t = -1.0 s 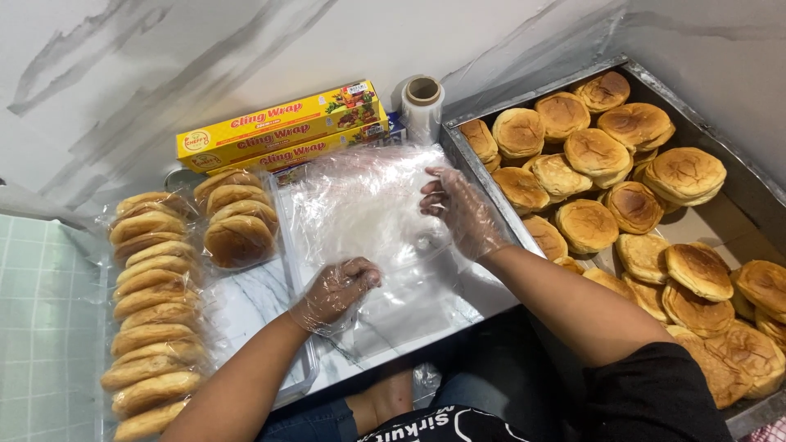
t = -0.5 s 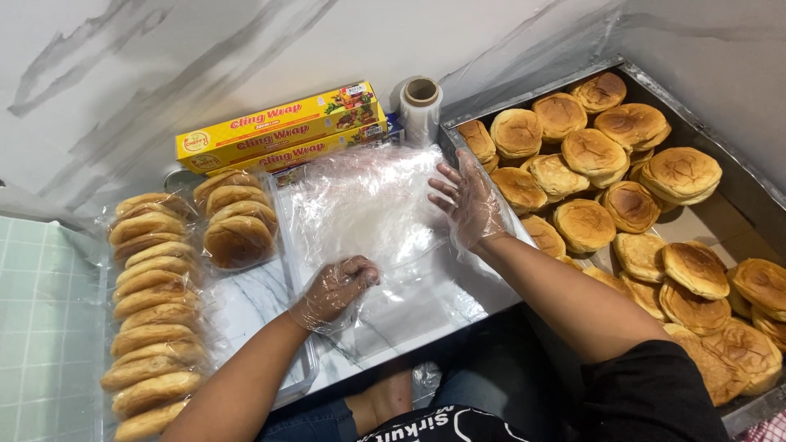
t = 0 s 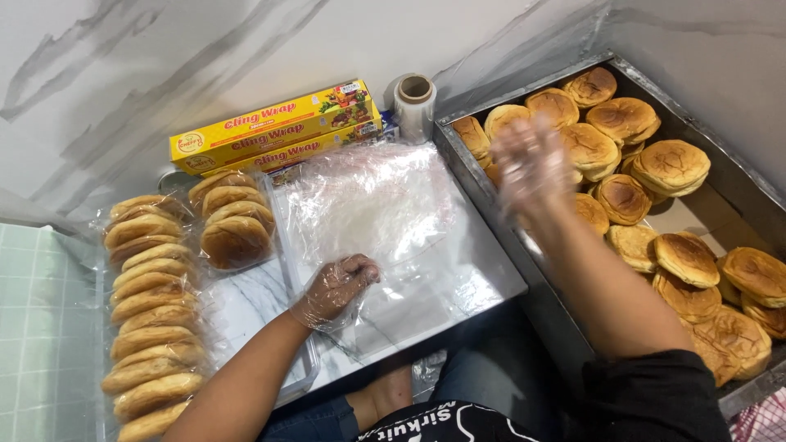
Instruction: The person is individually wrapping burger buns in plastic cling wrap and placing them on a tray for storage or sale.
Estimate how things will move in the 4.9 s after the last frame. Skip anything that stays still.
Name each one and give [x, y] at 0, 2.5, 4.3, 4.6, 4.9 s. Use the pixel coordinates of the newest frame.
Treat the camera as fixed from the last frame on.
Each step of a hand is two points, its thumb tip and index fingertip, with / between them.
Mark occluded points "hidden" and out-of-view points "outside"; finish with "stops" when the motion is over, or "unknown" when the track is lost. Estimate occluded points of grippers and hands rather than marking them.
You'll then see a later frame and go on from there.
dark-topped burger bun: [686, 259] [683, 260] [696, 205] [588, 163] [415, 186]
left hand: [377, 267]/[381, 273] [368, 269]/[373, 272] [381, 266]/[383, 272] [386, 274]/[388, 278] [389, 283]/[390, 284]
right hand: [544, 115]/[532, 125] [650, 235]/[676, 237] [672, 162]/[670, 154] [571, 163]/[573, 151] [429, 181]/[425, 154]

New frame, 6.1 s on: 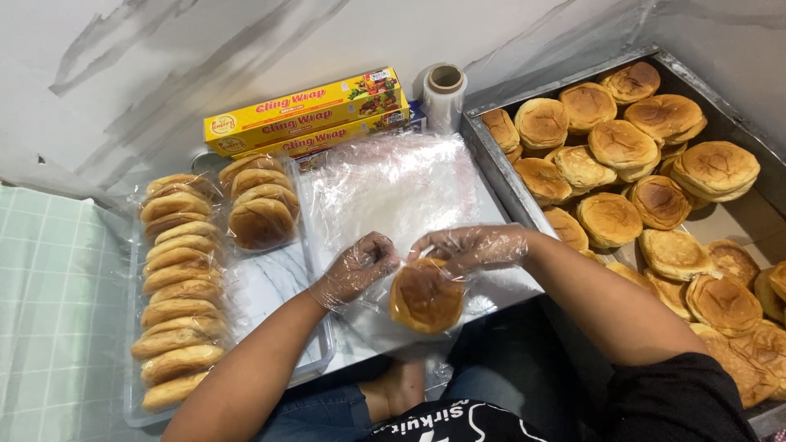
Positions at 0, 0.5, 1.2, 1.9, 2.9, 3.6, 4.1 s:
dark-topped burger bun: [427, 296] [396, 337] [400, 232] [401, 255] [434, 205] [412, 195] [409, 221]
clear plastic bag: [427, 301] [405, 328] [389, 236] [399, 253] [414, 208] [404, 209] [401, 217]
left hand: [397, 261]/[392, 254] [398, 263]/[396, 256] [327, 196]/[382, 195] [311, 209]/[364, 194] [324, 211]/[351, 188] [375, 229]/[381, 212] [353, 218]/[359, 195]
right hand: [445, 278]/[414, 263] [420, 309]/[377, 278] [429, 220]/[417, 190] [407, 257]/[400, 216] [434, 192]/[436, 183] [426, 207]/[421, 161] [433, 209]/[435, 185]

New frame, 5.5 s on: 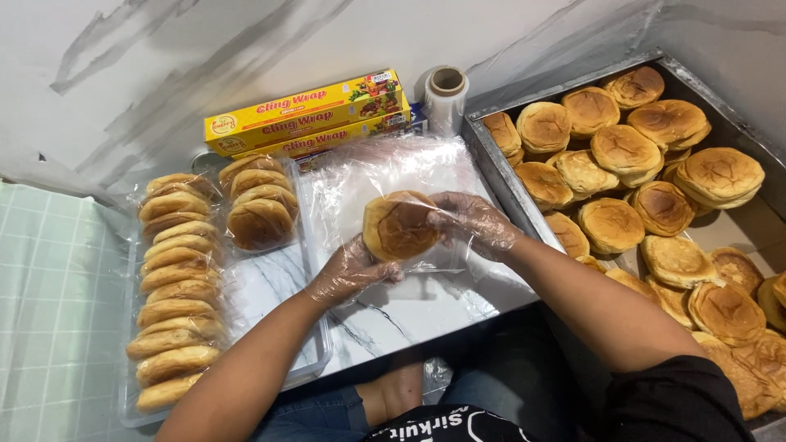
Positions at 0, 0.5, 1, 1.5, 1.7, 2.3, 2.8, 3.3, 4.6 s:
dark-topped burger bun: [400, 226] [406, 216] [404, 218] [390, 241] [378, 232] [376, 223] [405, 242] [399, 239] [407, 259]
clear plastic bag: [404, 226] [403, 213] [406, 218] [400, 241] [389, 236] [381, 235] [402, 242] [399, 234] [406, 250]
left hand: [396, 266]/[394, 235] [307, 224]/[348, 194] [395, 262]/[365, 196] [388, 245]/[408, 212] [373, 231]/[369, 211] [380, 231]/[370, 206] [377, 243]/[371, 213] [374, 227]/[373, 224] [372, 248]/[366, 262]
right hand: [430, 217]/[424, 208] [438, 209]/[432, 198] [438, 213]/[434, 202] [425, 239]/[421, 220] [431, 225]/[425, 197] [414, 225]/[389, 213] [433, 212]/[410, 214] [423, 203]/[423, 195] [448, 231]/[435, 212]

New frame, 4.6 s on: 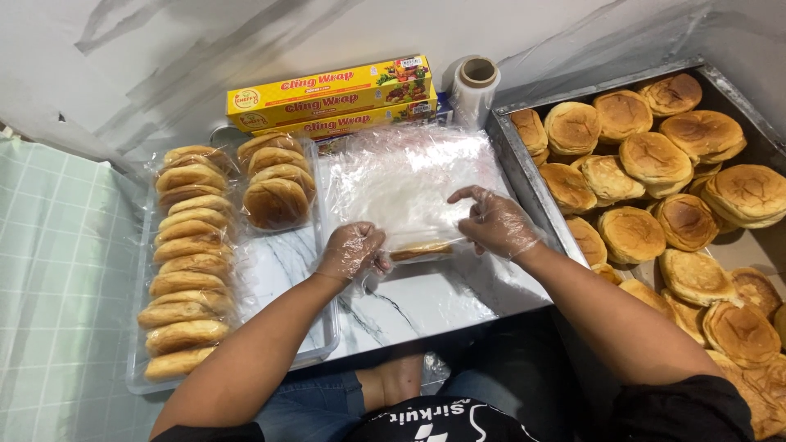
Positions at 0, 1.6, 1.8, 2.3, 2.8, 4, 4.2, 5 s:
dark-topped burger bun: [420, 250] [410, 234] [411, 246] [397, 226] [323, 189] [282, 219] [285, 224] [277, 215]
clear plastic bag: [420, 242] [410, 234] [411, 246] [400, 228] [323, 184] [282, 219] [285, 224] [277, 215]
left hand: [385, 237]/[378, 250] [413, 249]/[407, 233] [412, 252]/[411, 238] [405, 235]/[396, 224] [337, 213]/[322, 183] [272, 228]/[263, 207] [286, 236]/[269, 221] [319, 237]/[310, 235]
right hand: [465, 226]/[453, 205] [414, 230]/[412, 216] [437, 211]/[425, 201] [423, 245]/[422, 206] [433, 240]/[426, 223] [437, 242]/[430, 235] [436, 244]/[430, 235] [445, 215]/[440, 209]

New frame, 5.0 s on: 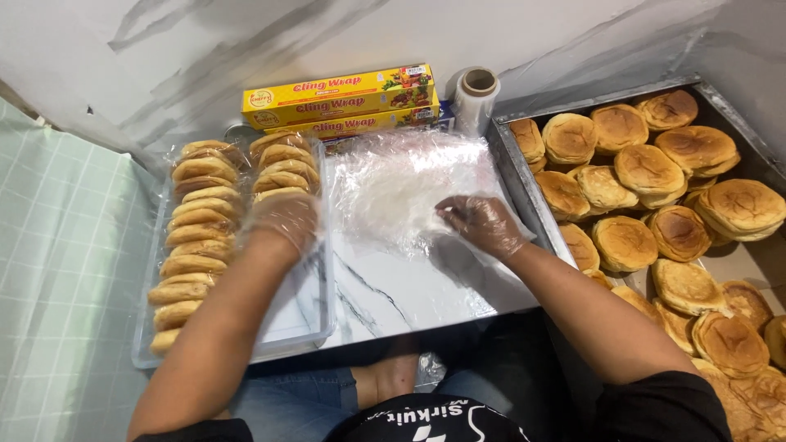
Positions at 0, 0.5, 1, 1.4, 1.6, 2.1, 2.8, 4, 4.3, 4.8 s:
clear plastic bag: [405, 196] [410, 190] [407, 192] [407, 197] [408, 199] [411, 200] [408, 201] [411, 208] [416, 203] [416, 211]
left hand: [320, 229]/[312, 226] [397, 244]/[395, 216] [394, 241]/[395, 226] [388, 226]/[384, 223] [388, 230]/[382, 229] [389, 223]/[381, 223] [390, 227]/[383, 224] [378, 222]/[386, 185] [375, 210]/[376, 179] [380, 216]/[381, 183]
right hand: [441, 213]/[437, 207] [450, 199]/[448, 195] [451, 201]/[449, 197] [447, 205]/[445, 202] [446, 207]/[444, 204] [450, 201]/[455, 224] [444, 216]/[444, 208] [424, 271]/[417, 245] [458, 181]/[477, 146] [453, 200]/[451, 177]

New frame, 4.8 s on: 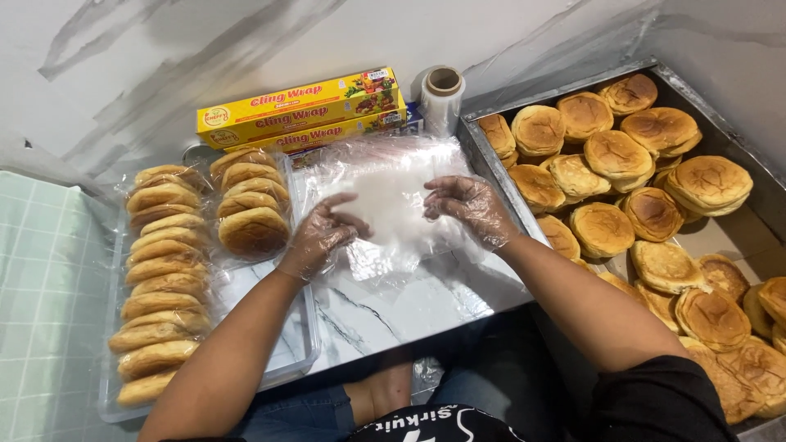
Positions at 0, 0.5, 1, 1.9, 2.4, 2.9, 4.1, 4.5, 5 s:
clear plastic bag: [393, 221] [383, 234] [388, 249] [403, 276] [399, 296] [395, 316] [433, 298] stops
golden burger bun: [618, 155] [618, 155] [618, 155] [618, 155] [618, 155] [618, 155] [618, 152] [617, 149] [509, 139]
left hand: [356, 231]/[354, 196] [330, 214]/[351, 194] [374, 247]/[376, 222] [396, 243]/[389, 245] [380, 246]/[378, 263] [397, 260]/[396, 269] [398, 270]/[408, 277] stops
right hand: [430, 207]/[426, 183] [419, 239]/[414, 213] [422, 230]/[402, 207] [415, 244]/[401, 221] [420, 266]/[400, 236] [431, 309]/[405, 302] [633, 150]/[653, 173] [615, 151]/[655, 156] [523, 140]/[536, 101]

